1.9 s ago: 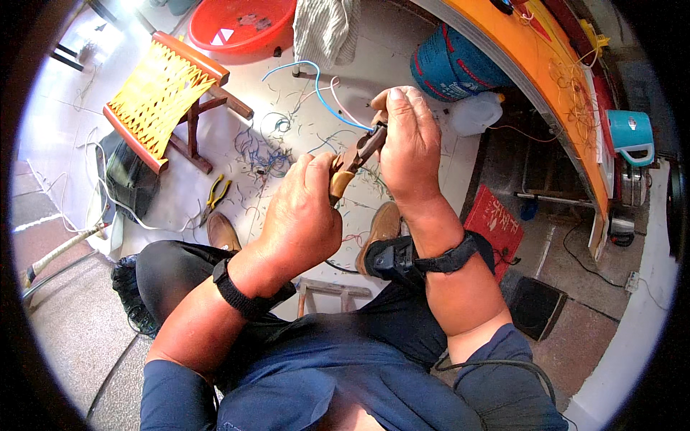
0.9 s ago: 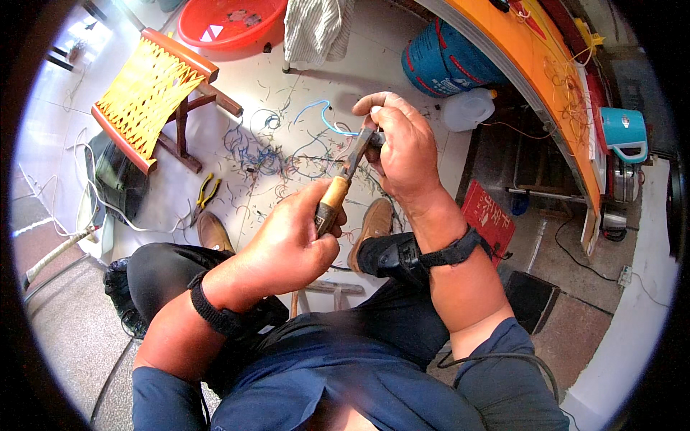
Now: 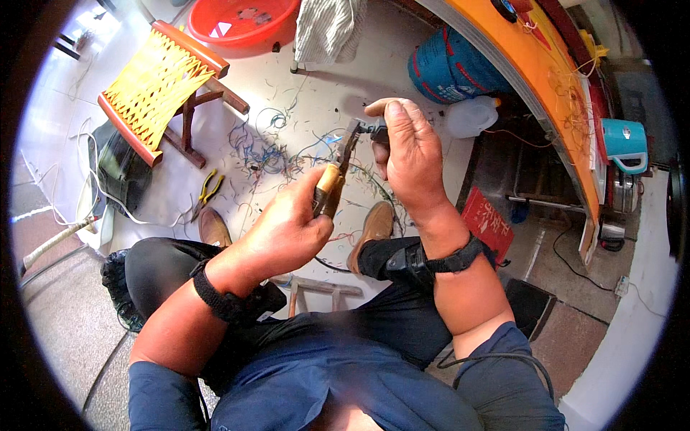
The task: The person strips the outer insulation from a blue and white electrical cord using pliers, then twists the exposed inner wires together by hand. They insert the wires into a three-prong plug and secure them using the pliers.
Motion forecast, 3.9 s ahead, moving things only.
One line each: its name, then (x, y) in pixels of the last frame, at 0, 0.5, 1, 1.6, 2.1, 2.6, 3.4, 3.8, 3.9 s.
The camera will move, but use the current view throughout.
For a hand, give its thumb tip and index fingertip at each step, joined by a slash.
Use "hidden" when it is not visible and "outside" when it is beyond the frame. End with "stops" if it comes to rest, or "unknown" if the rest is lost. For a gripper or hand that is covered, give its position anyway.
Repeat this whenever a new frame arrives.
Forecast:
large pliers with worn yellow-tan handles: (336, 171) (334, 165) (339, 175) (347, 181) (340, 191) (361, 201) (352, 204) (347, 199) (345, 198)
black three-prong plug with blue and white wires: (376, 133) (375, 134) (375, 136) (389, 137) (388, 152) (391, 152) (387, 155) (398, 147) (396, 146)
left hand: (320, 217)/(336, 180) (306, 205)/(316, 150) (316, 209)/(326, 166) (320, 223)/(334, 177) (313, 235)/(332, 204) (336, 247)/(349, 224) (330, 248)/(346, 222) (326, 246)/(345, 206) (324, 243)/(343, 201)
right hand: (392, 106)/(373, 116) (399, 105)/(366, 121) (388, 111)/(377, 125) (403, 93)/(385, 129) (387, 107)/(380, 151) (405, 104)/(394, 136) (396, 113)/(386, 141) (416, 111)/(401, 132) (416, 111)/(401, 131)

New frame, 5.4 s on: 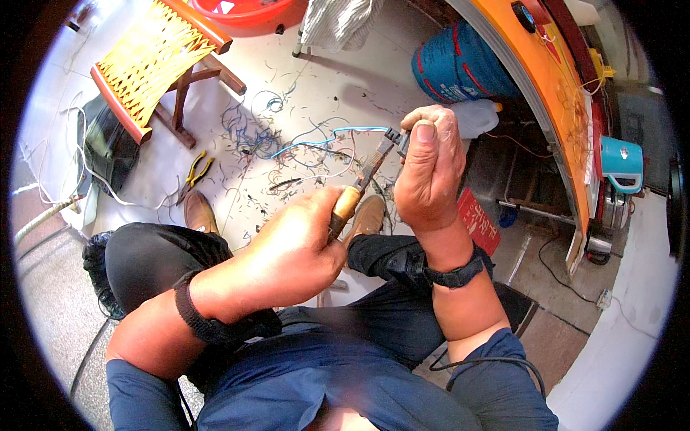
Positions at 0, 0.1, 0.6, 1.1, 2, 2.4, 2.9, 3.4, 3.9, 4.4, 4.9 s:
large pliers with worn yellow-tan handles: (356, 189) (356, 189) (363, 195) (353, 188) (352, 186) (352, 186) (352, 186) (350, 185) (358, 188) (363, 207) (357, 221)
black three-prong plug with blue and white wires: (400, 140) (396, 139) (389, 140) (393, 139) (393, 133) (392, 133) (391, 132) (394, 131) (406, 137) (417, 148) (414, 154)
left hand: (335, 234)/(346, 210) (336, 236)/(347, 211) (338, 247)/(352, 225) (328, 243)/(339, 210) (324, 236)/(341, 197) (326, 237)/(344, 194) (326, 236)/(343, 194) (318, 230)/(331, 204) (348, 236)/(345, 210) (374, 254)/(364, 239) (366, 266)/(362, 254)
right hand: (416, 122)/(409, 126) (412, 124)/(407, 126) (396, 128)/(400, 130) (409, 122)/(394, 137) (391, 134)/(403, 131) (388, 137)/(405, 132) (388, 135)/(404, 133) (391, 132)/(405, 132) (408, 134)/(414, 136) (451, 124)/(408, 133) (432, 117)/(400, 147)

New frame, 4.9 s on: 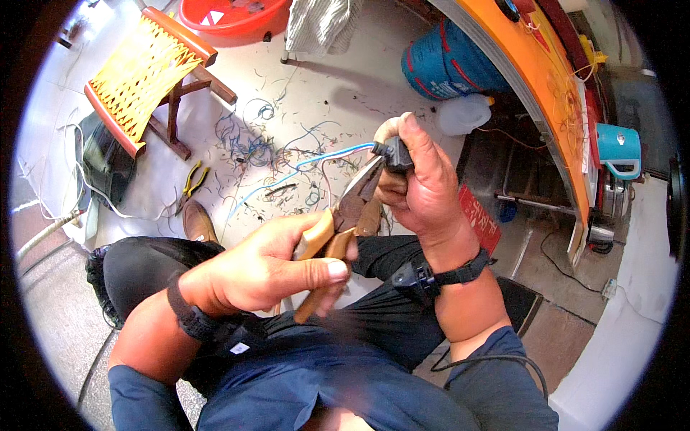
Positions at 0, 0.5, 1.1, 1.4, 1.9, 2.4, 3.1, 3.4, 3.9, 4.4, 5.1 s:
large pliers with worn yellow-tan handles: (340, 224) (298, 219) (303, 224) (310, 214) (317, 201) (322, 199) (318, 197) (320, 200) (310, 192) (306, 188) (317, 206)
black three-prong plug with blue and white wires: (396, 154) (372, 184) (363, 172) (357, 167) (360, 159) (363, 161) (366, 160) (367, 161) (363, 161) (365, 152) (372, 154)
left hand: (349, 269)/(348, 257) (286, 242)/(283, 223) (313, 256)/(307, 249) (310, 253)/(311, 240) (299, 242)/(312, 208) (301, 239)/(317, 191) (303, 242)/(311, 206) (307, 233)/(312, 205) (296, 204)/(296, 186) (293, 214)/(293, 197) (317, 236)/(312, 213)
right hand: (412, 115)/(381, 148) (377, 151)/(362, 172) (344, 187)/(352, 149) (362, 159)/(355, 154) (367, 154)/(359, 150) (342, 174)/(366, 146) (342, 172)/(366, 145) (343, 172)/(369, 145) (376, 153)/(366, 158) (359, 167)/(366, 144) (390, 137)/(367, 143)

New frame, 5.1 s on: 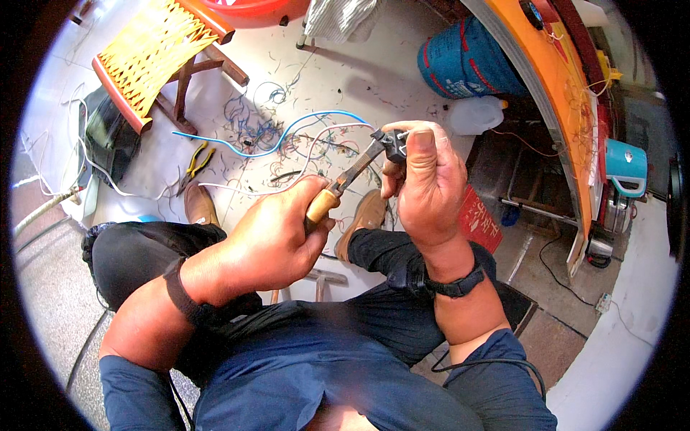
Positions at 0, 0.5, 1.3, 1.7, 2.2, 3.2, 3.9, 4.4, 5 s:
large pliers with worn yellow-tan handles: (331, 194) (331, 199) (332, 200) (332, 206) (313, 182) (265, 134) (302, 142) (315, 178) (317, 180)
black three-prong plug with blue and white wires: (395, 144) (395, 158) (408, 151) (401, 152) (391, 162) (382, 142) (343, 180) (355, 215) (365, 217)
left hand: (329, 225)/(325, 201) (320, 227)/(326, 206) (333, 241)/(334, 222) (330, 242)/(333, 222) (299, 189)/(308, 164) (281, 169)/(286, 129) (334, 186)/(326, 165) (342, 221)/(334, 195) (341, 224)/(340, 207)
right hand: (416, 129)/(389, 133) (409, 116)/(387, 156) (387, 164)/(403, 118) (427, 126)/(367, 146) (404, 132)/(366, 170) (375, 148)/(367, 125) (339, 201)/(337, 161) (332, 252)/(347, 199) (343, 242)/(354, 205)

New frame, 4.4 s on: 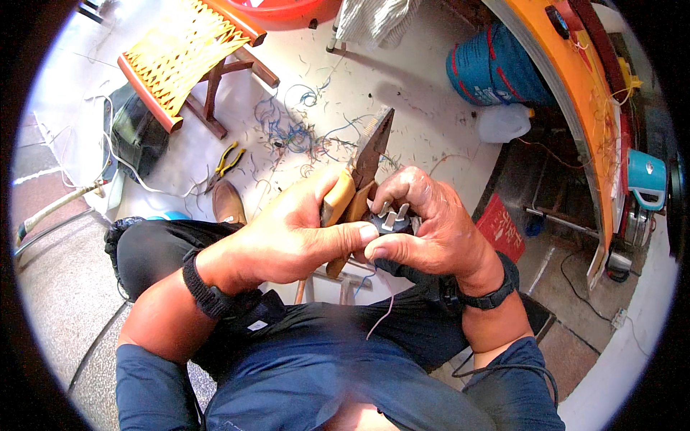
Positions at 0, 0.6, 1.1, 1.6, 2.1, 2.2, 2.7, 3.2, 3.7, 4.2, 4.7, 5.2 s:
large pliers with worn yellow-tan handles: (353, 185) (355, 189) (343, 171) (361, 183) (359, 184) (357, 185) (313, 177) (258, 151) (302, 175) (305, 175) (176, 64) (179, 77)
black three-prong plug with blue and white wires: (390, 223) (400, 226) (391, 218) (390, 207) (406, 207) (410, 203) (465, 174) (541, 149) (502, 139) (485, 136) (459, 145) (414, 145)
left hand: (378, 229)/(369, 203) (378, 232)/(375, 215) (368, 238)/(363, 187) (364, 222)/(368, 184) (363, 232)/(368, 199) (364, 234)/(366, 200) (325, 224)/(324, 197) (266, 190)/(267, 172) (290, 201)/(290, 195) (296, 193)/(286, 186) (179, 81)/(170, 77) (322, 126)/(323, 114)
right hand: (366, 259)/(383, 208) (378, 249)/(390, 213) (366, 252)/(386, 201) (371, 209)/(376, 200) (384, 208)/(388, 198) (390, 204)/(396, 197) (463, 154)/(458, 157) (532, 129)/(525, 143) (515, 113)/(504, 129) (499, 113)/(486, 125) (467, 124)/(450, 126) (435, 118)/(411, 139)

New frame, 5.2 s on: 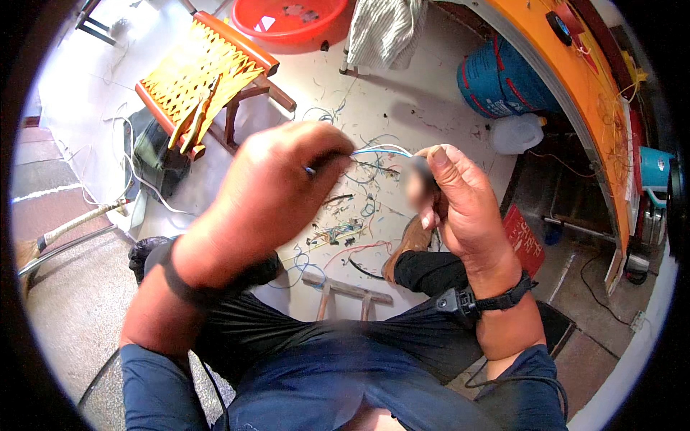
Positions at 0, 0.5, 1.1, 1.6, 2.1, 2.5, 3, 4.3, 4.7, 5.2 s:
large pliers with worn yellow-tan handles: (199, 110) (199, 110) (199, 110) (199, 110) (199, 110) (188, 115) (190, 109) (373, 196) (373, 187) (377, 185)
black three-prong plug with blue and white wires: (422, 172) (392, 191) (388, 192) (412, 188) (422, 184) (425, 174) (422, 160) (418, 160) stops
left hand: (333, 160)/(334, 149) (372, 184)/(377, 174) (358, 177)/(359, 169) (311, 135)/(302, 132) (190, 110)/(176, 97) (185, 110)/(171, 102) (203, 135)/(190, 124) (352, 251)/(372, 208) (347, 245)/(365, 185) (351, 249)/(367, 180)
right hand: (439, 146)/(418, 166) (403, 170)/(394, 181) (402, 176)/(388, 188) (428, 165)/(400, 177) (439, 154)/(406, 169) (430, 168)/(412, 162) (427, 157)/(414, 148) (408, 176)/(416, 146) (404, 181)/(415, 144) (411, 179)/(424, 151)

